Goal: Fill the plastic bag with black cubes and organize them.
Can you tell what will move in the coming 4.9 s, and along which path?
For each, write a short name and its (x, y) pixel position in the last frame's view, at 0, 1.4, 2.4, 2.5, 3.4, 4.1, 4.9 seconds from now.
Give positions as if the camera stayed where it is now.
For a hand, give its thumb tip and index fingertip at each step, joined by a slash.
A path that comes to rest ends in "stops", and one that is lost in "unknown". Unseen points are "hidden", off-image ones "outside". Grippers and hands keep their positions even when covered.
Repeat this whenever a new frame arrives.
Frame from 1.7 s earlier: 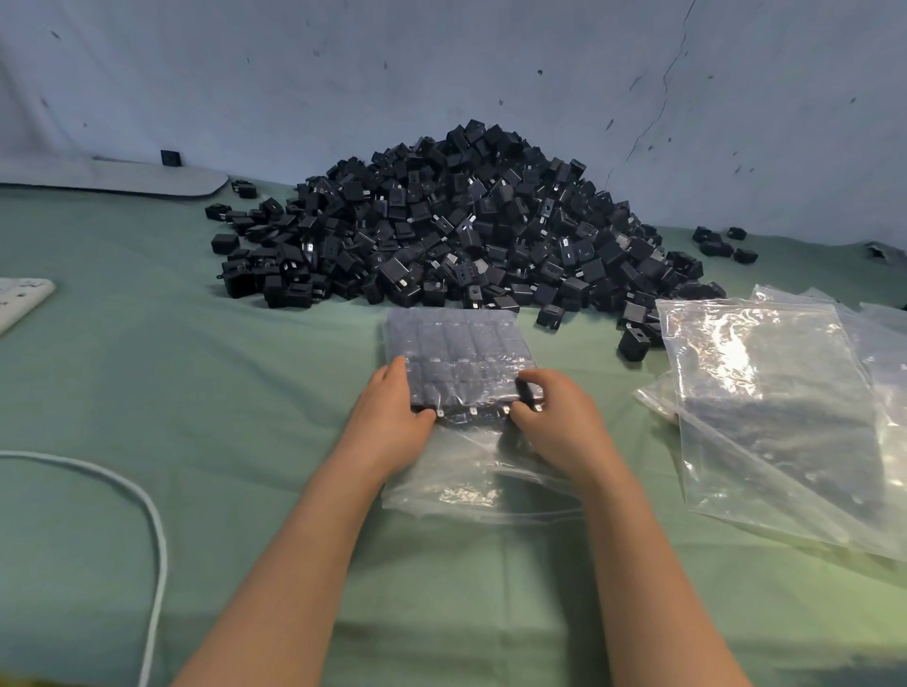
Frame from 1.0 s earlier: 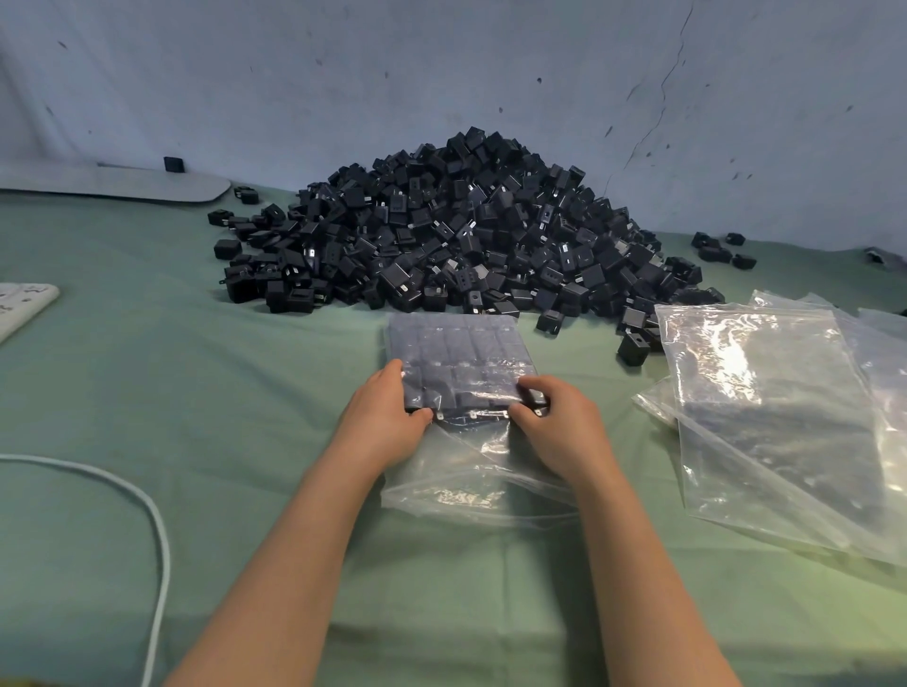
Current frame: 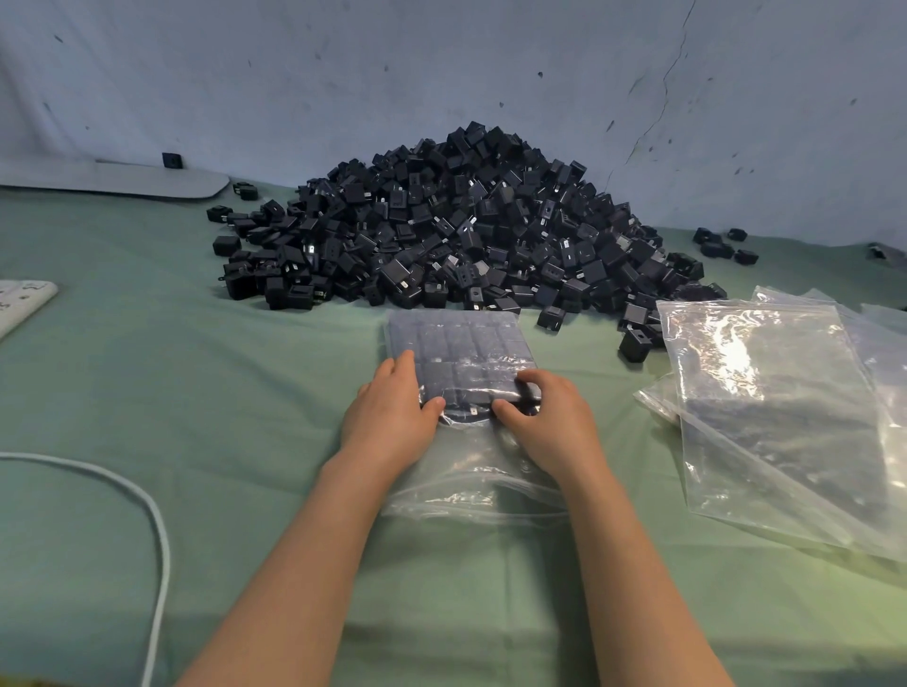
black cube charger: hidden hidden hidden hidden (436, 328) (484, 411) (469, 446)
left hand: (441, 389)/(408, 346) (444, 388)/(427, 344) (420, 292)/(420, 284) (421, 294)/(421, 287) (426, 325)/(433, 315) (481, 500)/(474, 478) (496, 438)/(479, 448)
right hand: (494, 396)/(518, 368) (494, 393)/(499, 356) (471, 310)/(469, 301) (466, 311)/(460, 304) (446, 361)/(421, 356) (501, 417)/(477, 403) (449, 490)/(428, 488)

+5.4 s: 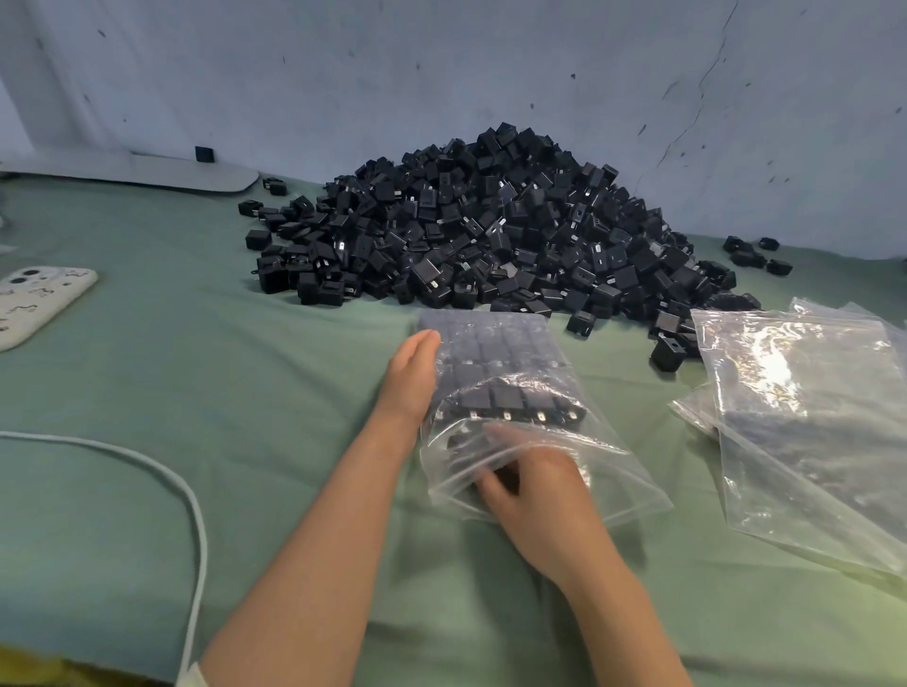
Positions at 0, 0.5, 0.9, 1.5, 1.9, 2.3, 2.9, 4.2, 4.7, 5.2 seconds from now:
black cube charger: (496, 467) (477, 460) (453, 427) (447, 429) (447, 428) (446, 428) (444, 429) hidden hidden hidden
left hand: (438, 335)/(441, 332) (404, 319)/(437, 326) (399, 320)/(437, 328) (401, 318)/(440, 330) (401, 319)/(441, 332) (403, 318)/(442, 329) (406, 321)/(442, 331) (465, 403)/(432, 354) (467, 404)/(433, 354) (471, 393)/(426, 349)
right hand: (470, 465)/(451, 455) (443, 459)/(444, 430) (446, 462)/(457, 408) (446, 453)/(447, 434) (443, 453)/(451, 440) (442, 450)/(450, 439) (442, 450)/(451, 439) (488, 413)/(481, 390) (498, 401)/(497, 389) (532, 380)/(529, 368)

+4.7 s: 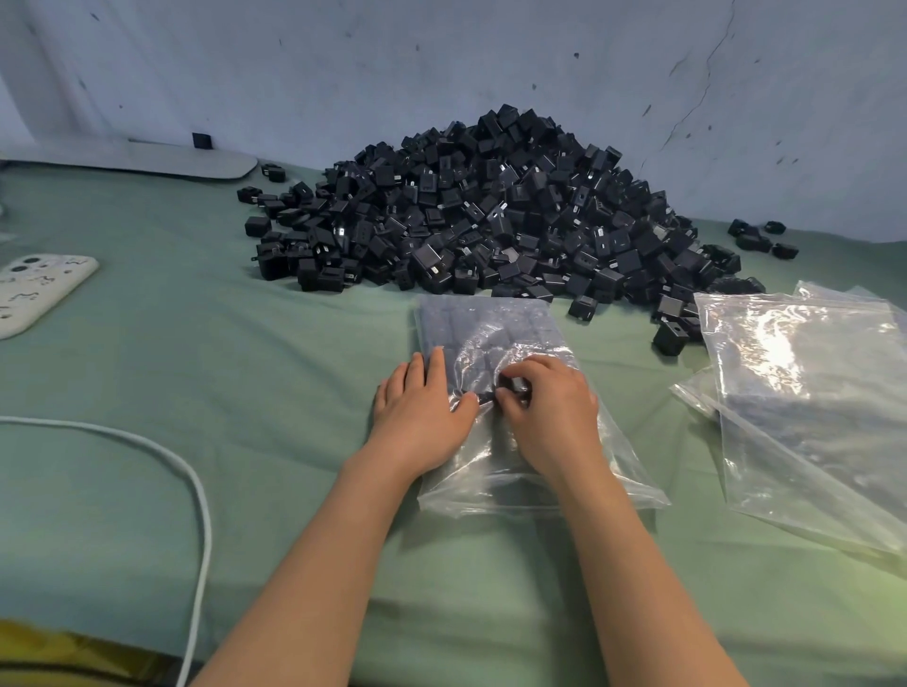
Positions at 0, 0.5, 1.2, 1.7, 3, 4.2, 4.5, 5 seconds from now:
left hand: (468, 388)/(434, 339) (472, 377)/(426, 334) (463, 374)/(440, 343) (445, 374)/(446, 353) (449, 368)/(425, 322) (433, 320)/(428, 303) (429, 321)/(435, 322) (438, 296)/(435, 302)
right hand: (499, 385)/(498, 373) (533, 364)/(530, 352) (552, 364)/(553, 351) (554, 363)/(554, 353) (549, 363)/(551, 354) (549, 331)/(551, 319) (538, 322)/(534, 314) (529, 330)/(521, 320)

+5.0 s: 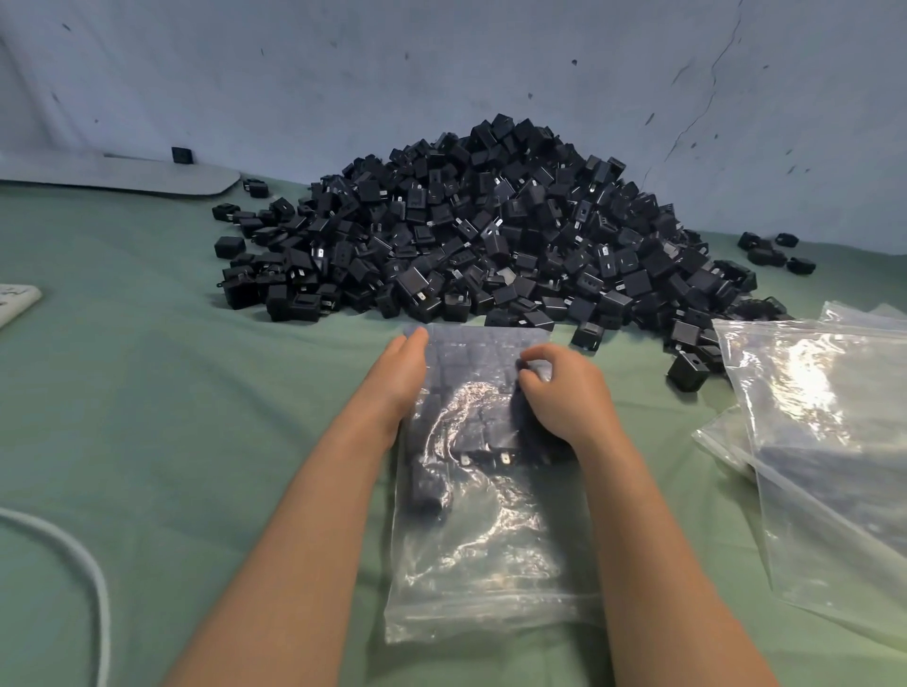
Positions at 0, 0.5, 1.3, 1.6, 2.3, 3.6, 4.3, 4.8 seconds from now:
left hand: (422, 329)/(421, 332) (398, 312)/(412, 339) (391, 299)/(405, 331) (390, 307)/(393, 337) (401, 322)/(408, 346) (480, 450)/(426, 361) (472, 431)/(419, 361) (432, 434)/(412, 375)
right hand: (528, 366)/(519, 352) (528, 342)/(521, 333) (528, 349)/(518, 342) (540, 348)/(539, 336) (545, 373)/(536, 359) (538, 406)/(543, 383) stops

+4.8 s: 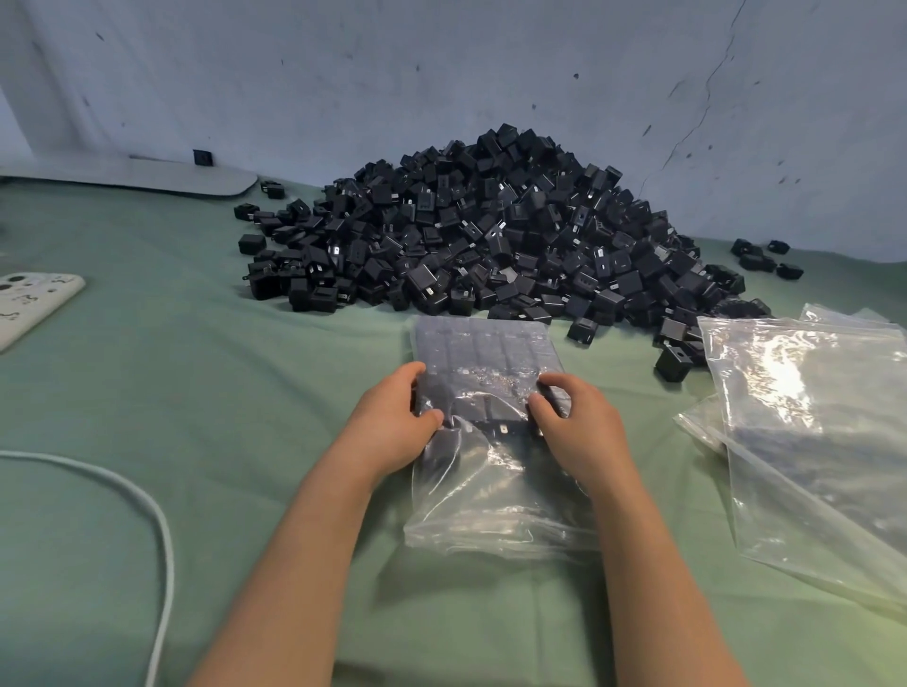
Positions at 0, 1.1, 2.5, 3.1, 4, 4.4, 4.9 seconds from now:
black cube charger: (441, 450) (441, 439) (450, 437) (455, 424) hidden hidden hidden
left hand: (439, 411)/(421, 359) (466, 455)/(433, 366) (465, 438)/(432, 382) (460, 427)/(428, 365) (453, 428)/(423, 378) (452, 418)/(431, 365) (451, 416)/(418, 360)

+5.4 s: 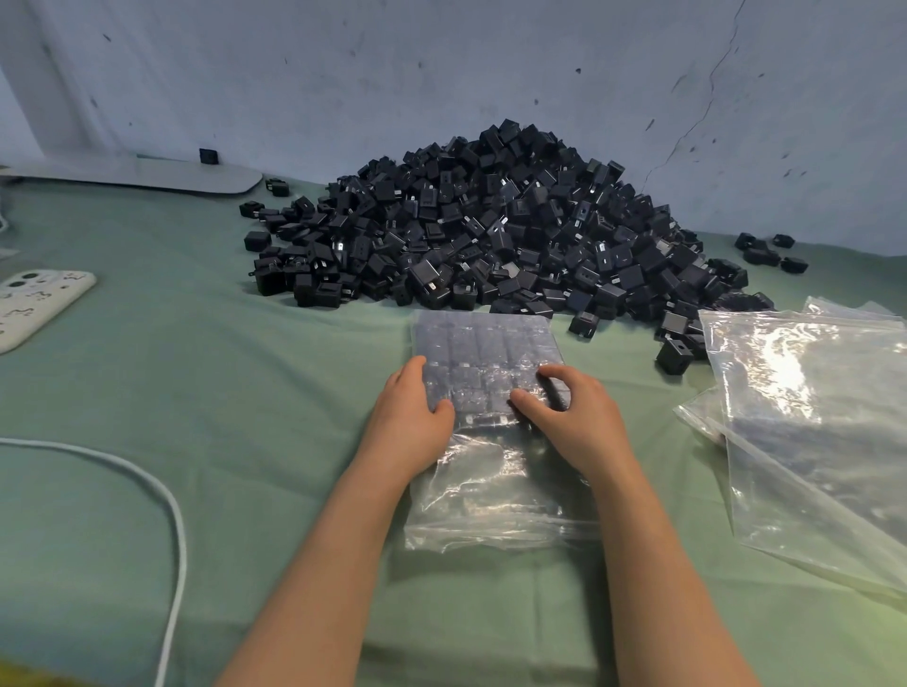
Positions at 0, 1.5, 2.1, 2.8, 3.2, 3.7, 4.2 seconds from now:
black cube charger: hidden hidden hidden hidden (509, 277) (480, 356) (556, 448)
left hand: (445, 391)/(419, 344) (424, 380)/(413, 374) (423, 381)/(420, 381) (494, 291)/(484, 282) (476, 273)/(501, 296) (486, 346)/(497, 348) (541, 488)/(525, 460)
right hand: (512, 388)/(536, 362) (563, 391)/(568, 383) (558, 393)/(561, 380) (556, 316)/(568, 315) (519, 271)/(516, 257) (483, 390)/(457, 372) (561, 460)/(523, 445)

